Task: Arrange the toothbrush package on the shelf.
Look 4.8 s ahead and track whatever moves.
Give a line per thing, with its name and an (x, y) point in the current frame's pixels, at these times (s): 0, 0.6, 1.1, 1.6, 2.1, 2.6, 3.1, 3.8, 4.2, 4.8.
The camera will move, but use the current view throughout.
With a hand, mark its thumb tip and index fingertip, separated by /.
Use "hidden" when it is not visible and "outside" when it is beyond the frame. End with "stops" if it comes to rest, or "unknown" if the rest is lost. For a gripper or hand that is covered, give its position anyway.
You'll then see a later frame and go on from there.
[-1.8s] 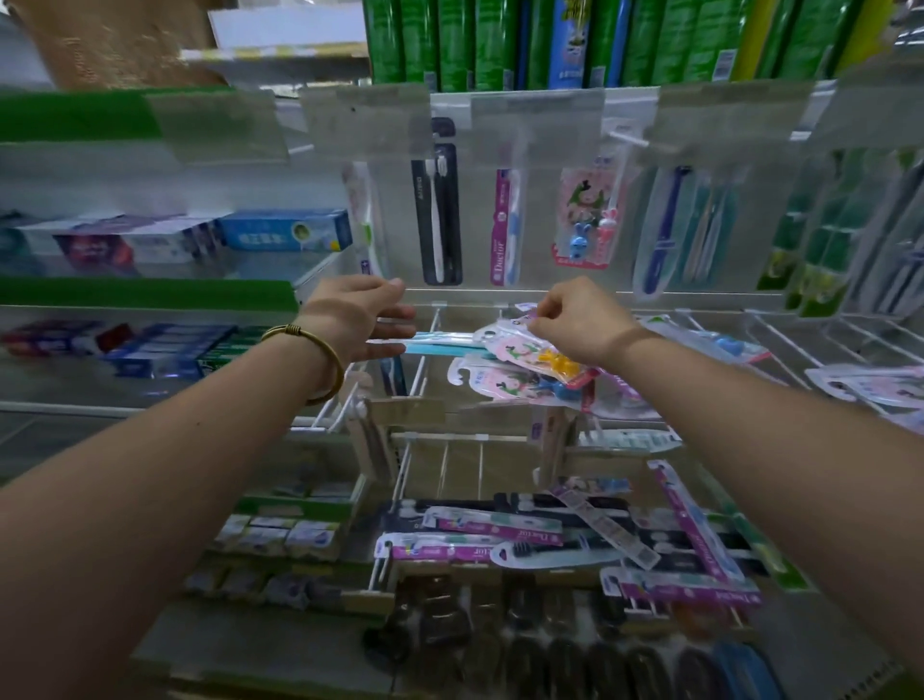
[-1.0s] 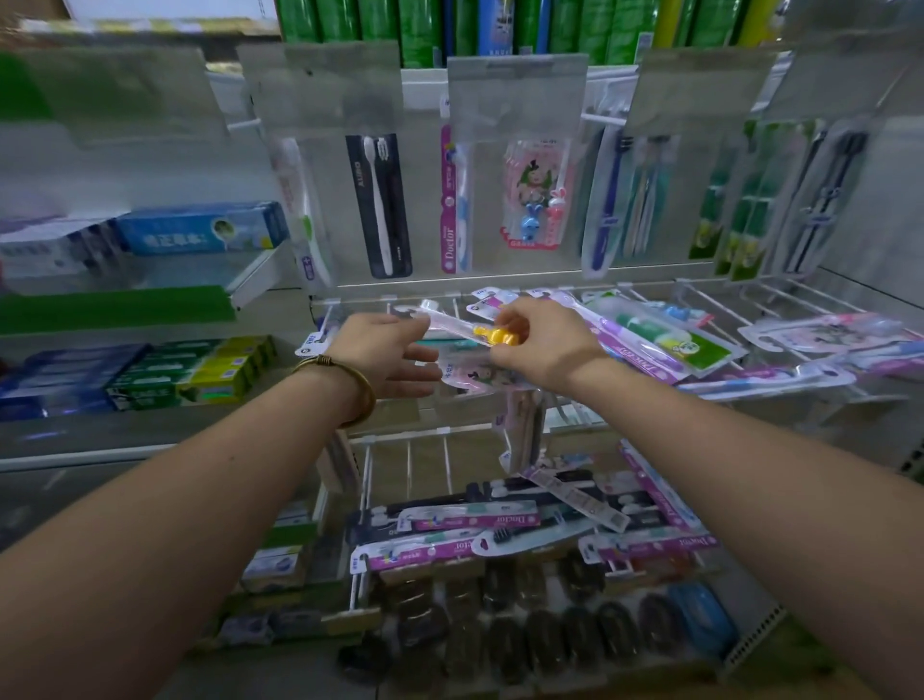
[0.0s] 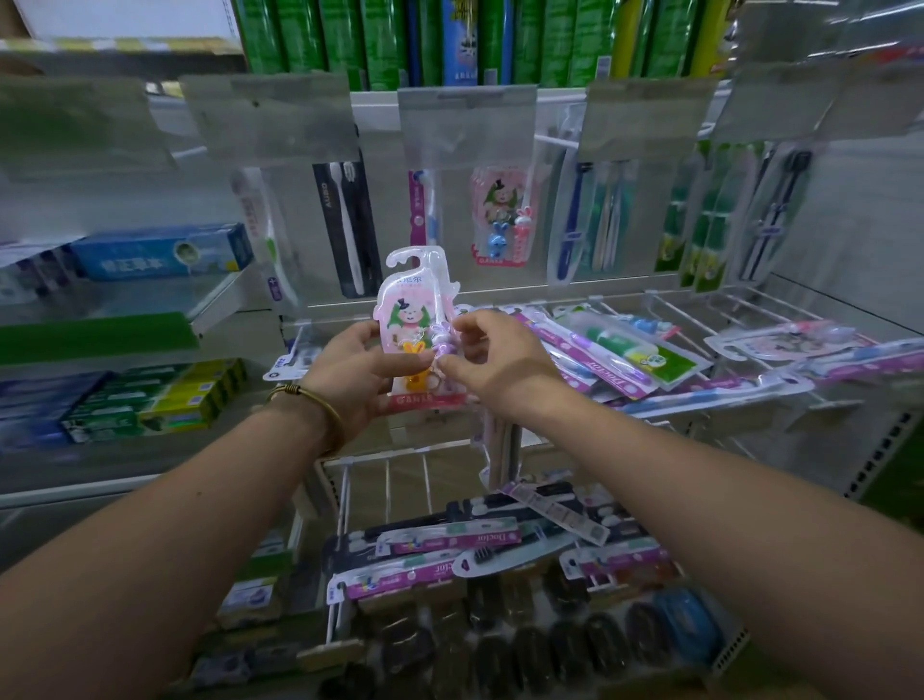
pink children's toothbrush pack with yellow rabbit: (419, 326) (449, 304) (459, 311) (445, 319) (381, 319) (337, 321) (361, 313) (378, 291) (385, 275) (383, 244)
purple Doctor pack with lilac toothbrush: (585, 352) (585, 352) (582, 348) (551, 324) (485, 330) (444, 323) (467, 319) (473, 291) (460, 274) (439, 234)
left hand: (436, 364)/(423, 335) (469, 337)/(451, 316) (476, 343)/(457, 323) (464, 351)/(446, 329) (405, 361)/(383, 329) (364, 377)/(352, 336) (379, 390)/(373, 349) (396, 364)/(388, 324) (396, 333)/(384, 314) (397, 296)/(383, 282)
right hand: (439, 353)/(452, 325) (606, 340)/(627, 355) (609, 347)/(624, 360) (566, 313)/(570, 314) (505, 354)/(498, 341) (465, 380)/(463, 345) (481, 381)/(480, 342) (484, 336)/(485, 299) (468, 318)/(472, 287) (445, 284)/(443, 252)

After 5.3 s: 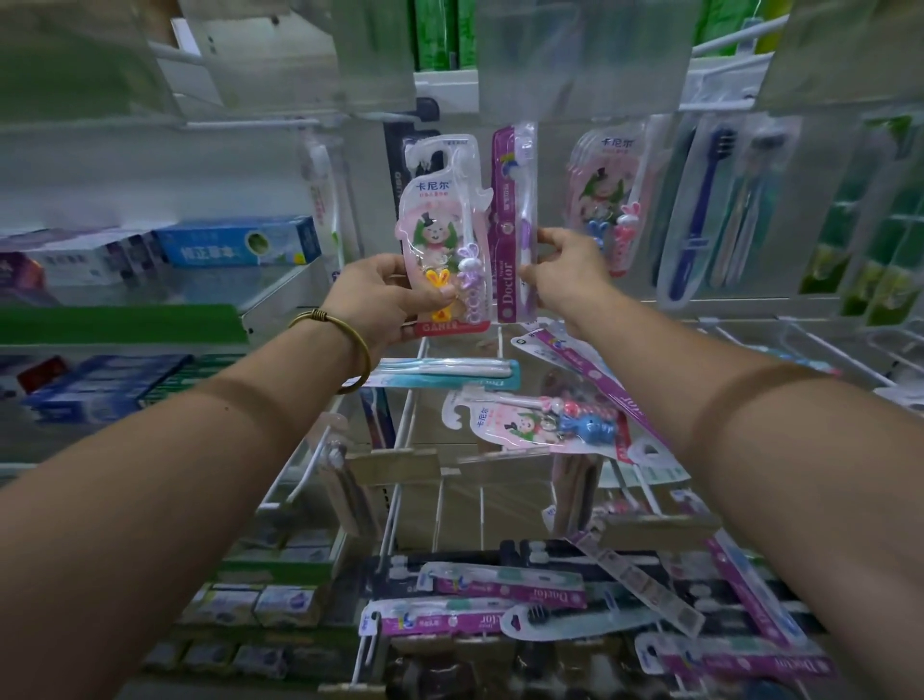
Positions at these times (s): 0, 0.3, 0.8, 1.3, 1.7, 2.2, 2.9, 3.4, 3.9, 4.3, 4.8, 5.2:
pink children's toothbrush pack with yellow rabbit: (445, 237) (434, 244) (442, 275) (565, 286) (723, 272) (742, 259) (645, 222) (626, 208) stops
purple Doctor pack with lilac toothbrush: (514, 221) (510, 219) (520, 203) stops
purple Doctor pack with blue toothbrush: (585, 369) (585, 369) (585, 369) (585, 369) (585, 369) (585, 369) (585, 369) (585, 369) (585, 369) (585, 369) (576, 379) (541, 354)
left hand: (454, 296)/(440, 279) (444, 308)/(430, 288) (448, 346)/(434, 322) (568, 391)/(547, 348) (679, 367)/(684, 341) (690, 314)/(701, 302) (610, 290)/(613, 277) (576, 291)/(568, 275) (598, 306)/(596, 293) (565, 343)/(577, 342) (609, 378)/(597, 384) (610, 358)/(597, 358)
right hand: (519, 270)/(522, 235) (514, 264)/(535, 242) (469, 301)/(482, 293) (563, 375)/(583, 325) (715, 374)/(751, 319) (738, 325)/(752, 279) (665, 255)/(668, 232) (638, 232)/(635, 218) (643, 237)/(649, 245) (630, 325)/(647, 349) (632, 375)/(649, 380) (640, 337)/(633, 348)

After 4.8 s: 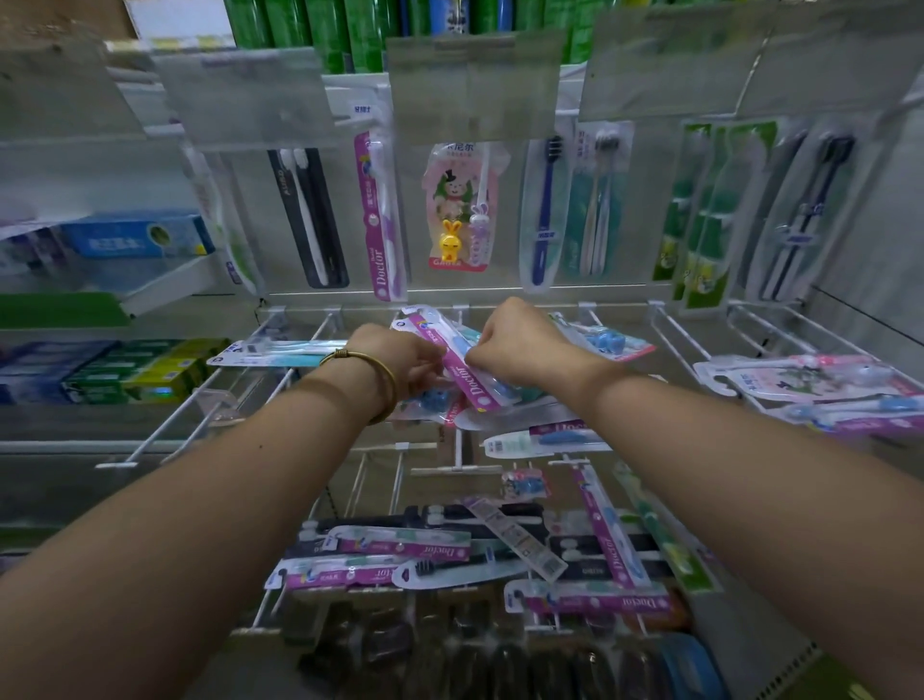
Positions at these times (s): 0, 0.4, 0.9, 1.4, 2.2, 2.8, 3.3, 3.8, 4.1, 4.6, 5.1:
purple Doctor pack with blue toothbrush: (456, 358) (417, 336) (439, 326) (467, 333) (444, 346) (440, 383) (482, 415) (539, 401) (613, 366) (730, 324) (745, 315)
green toothbrush pack: (578, 376) (578, 376) (578, 376) (580, 363) (586, 358) (574, 392) (608, 430) (682, 406) (778, 373) outside outside
left hand: (444, 354)/(438, 360) (432, 336)/(426, 337) (463, 330)/(448, 320) (494, 347)/(476, 331) (473, 366)/(457, 346) (467, 425)/(461, 388) (506, 497)/(507, 440) (570, 483)/(568, 435) (653, 453)/(646, 405) (779, 423)/(771, 380) (799, 407)/(777, 359)
right hand: (460, 351)/(480, 356) (456, 318)/(461, 328) (547, 306)/(558, 312) (545, 363)/(596, 360) (570, 351)/(587, 340) (579, 402)/(555, 391) (593, 471)/(585, 429) (657, 449)/(642, 410) (742, 416)/(740, 380) (901, 358)/(913, 315) (919, 321)/(921, 276)

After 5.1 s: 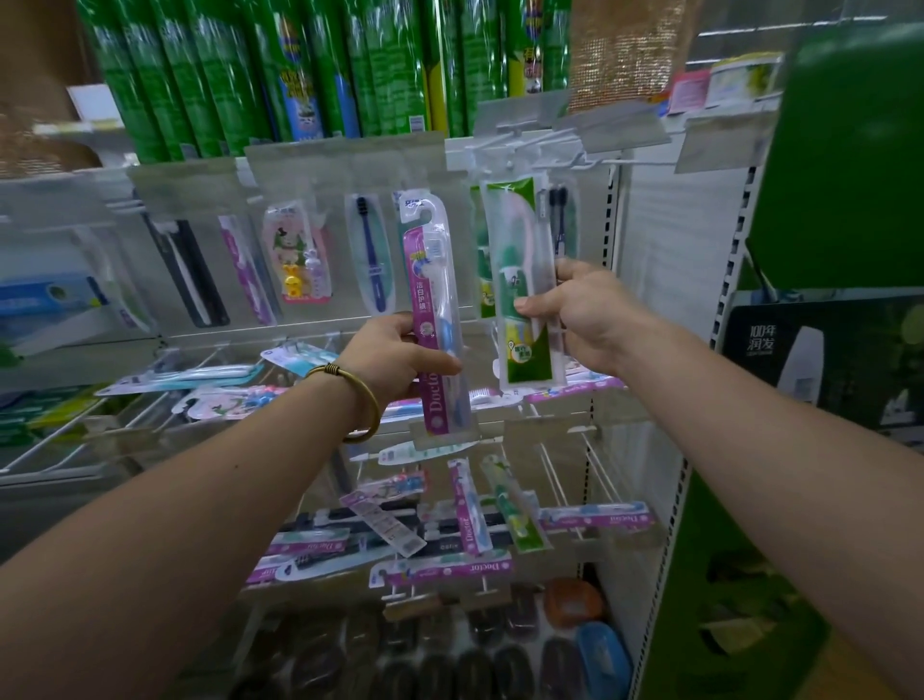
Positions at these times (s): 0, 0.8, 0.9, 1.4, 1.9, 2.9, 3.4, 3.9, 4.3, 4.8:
purple Doctor pack with blue toothbrush: (433, 313) (430, 291) (432, 288) (438, 283) (416, 293) (176, 362) (116, 357) (132, 322) (134, 313) (198, 288)
green toothbrush pack: (521, 279) (501, 260) (498, 257) stops
left hand: (456, 368)/(451, 340) (452, 329)/(442, 310) (451, 327)/(441, 309) (457, 318)/(447, 299) (435, 333)/(429, 310) (172, 406)/(178, 380) (95, 405)/(111, 379) (94, 384)/(115, 360) (115, 365)/(130, 346) (165, 338)/(171, 321)
right hand: (516, 307)/(512, 279) (500, 280)/(497, 267) (497, 278)/(495, 264) (495, 266)/(495, 258) (502, 252)/(509, 244) (171, 385)/(178, 372) (126, 391)/(120, 371) (125, 345)/(135, 327) (137, 335)/(132, 321) (200, 307)/(201, 293)

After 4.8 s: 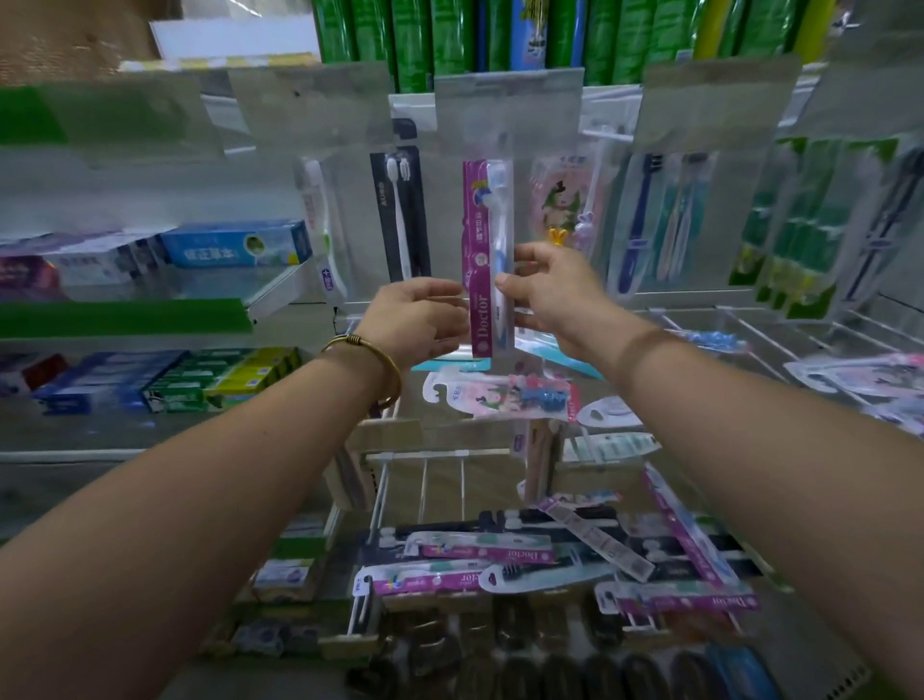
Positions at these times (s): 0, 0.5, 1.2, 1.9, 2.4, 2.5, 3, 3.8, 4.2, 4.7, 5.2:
purple Doctor pack with blue toothbrush: (488, 253) (480, 238) stops
teal twin toothbrush pack: (556, 355) (556, 355) (556, 355) (556, 355) (556, 355) (556, 355) (570, 356) (593, 358) (598, 344) (624, 314) (643, 335)
left hand: (467, 315)/(466, 293) (441, 304)/(439, 284) (447, 324)/(446, 305) (550, 378)/(557, 357) (642, 370)/(643, 350) (676, 362)/(681, 342) (719, 349)/(711, 330) (611, 349)/(605, 333) (599, 351)/(610, 341) (684, 304)/(673, 333) (711, 356)/(684, 348)
right hand: (495, 277)/(493, 259) (481, 252)/(478, 235) (493, 266)/(497, 278) (622, 322)/(622, 338) (739, 319)/(739, 335) (775, 311)/(778, 327) (783, 310)/(786, 324) (637, 385)/(643, 364) (645, 337)/(643, 324) (697, 329)/(709, 311) (798, 301)/(793, 328)

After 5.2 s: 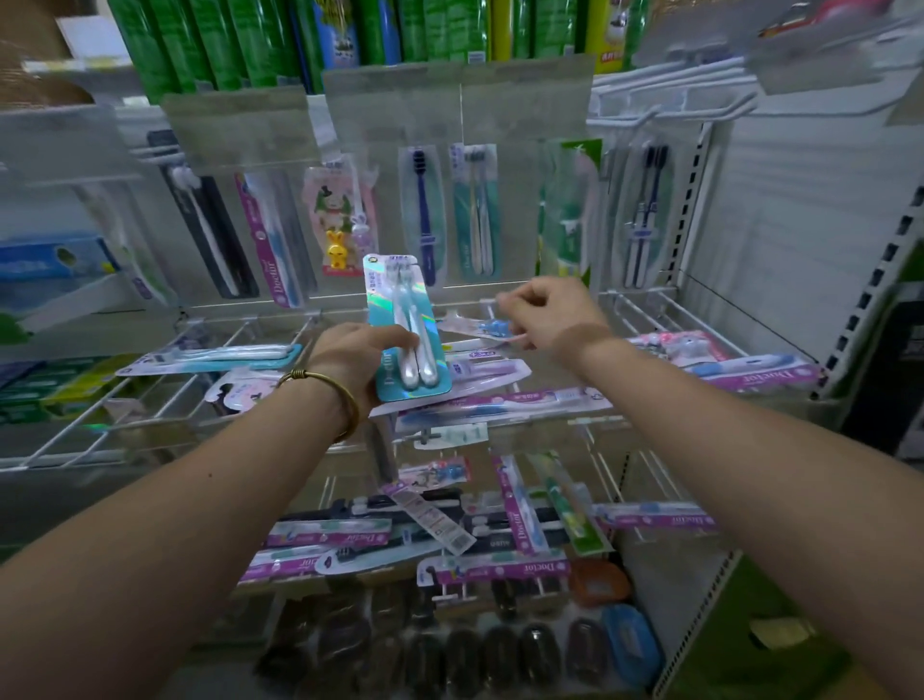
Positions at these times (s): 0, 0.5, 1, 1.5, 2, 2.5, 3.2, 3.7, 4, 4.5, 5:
teal twin toothbrush pack: (404, 328) (387, 323) (358, 327) (385, 321) (402, 329) (328, 336) (215, 329) (208, 317) (231, 321) (249, 302) (270, 291)
pink children's toothbrush pack with blue rabbit: (481, 328) (474, 327) (470, 325) (477, 308) (508, 321) (431, 322) (311, 319) (302, 296) (310, 287) (319, 270) (335, 255)
left hand: (419, 346)/(414, 340) (411, 349)/(399, 346) (377, 352)/(370, 341) (411, 348)/(397, 338) (418, 367)/(408, 352) (335, 400)/(327, 365) (184, 408)/(189, 370) (165, 417)/(172, 373) (180, 417)/(189, 373) (209, 388)/(216, 346) (242, 372)/(248, 335)
right hand: (496, 293)/(501, 317) (495, 309)/(511, 332) (488, 333)/(502, 333) (489, 290)/(501, 305) (524, 338)/(538, 327) (439, 376)/(460, 332) (315, 378)/(324, 356) (308, 369)/(317, 339) (313, 356)/(321, 327) (324, 325)/(336, 293) (338, 298)/(351, 273)

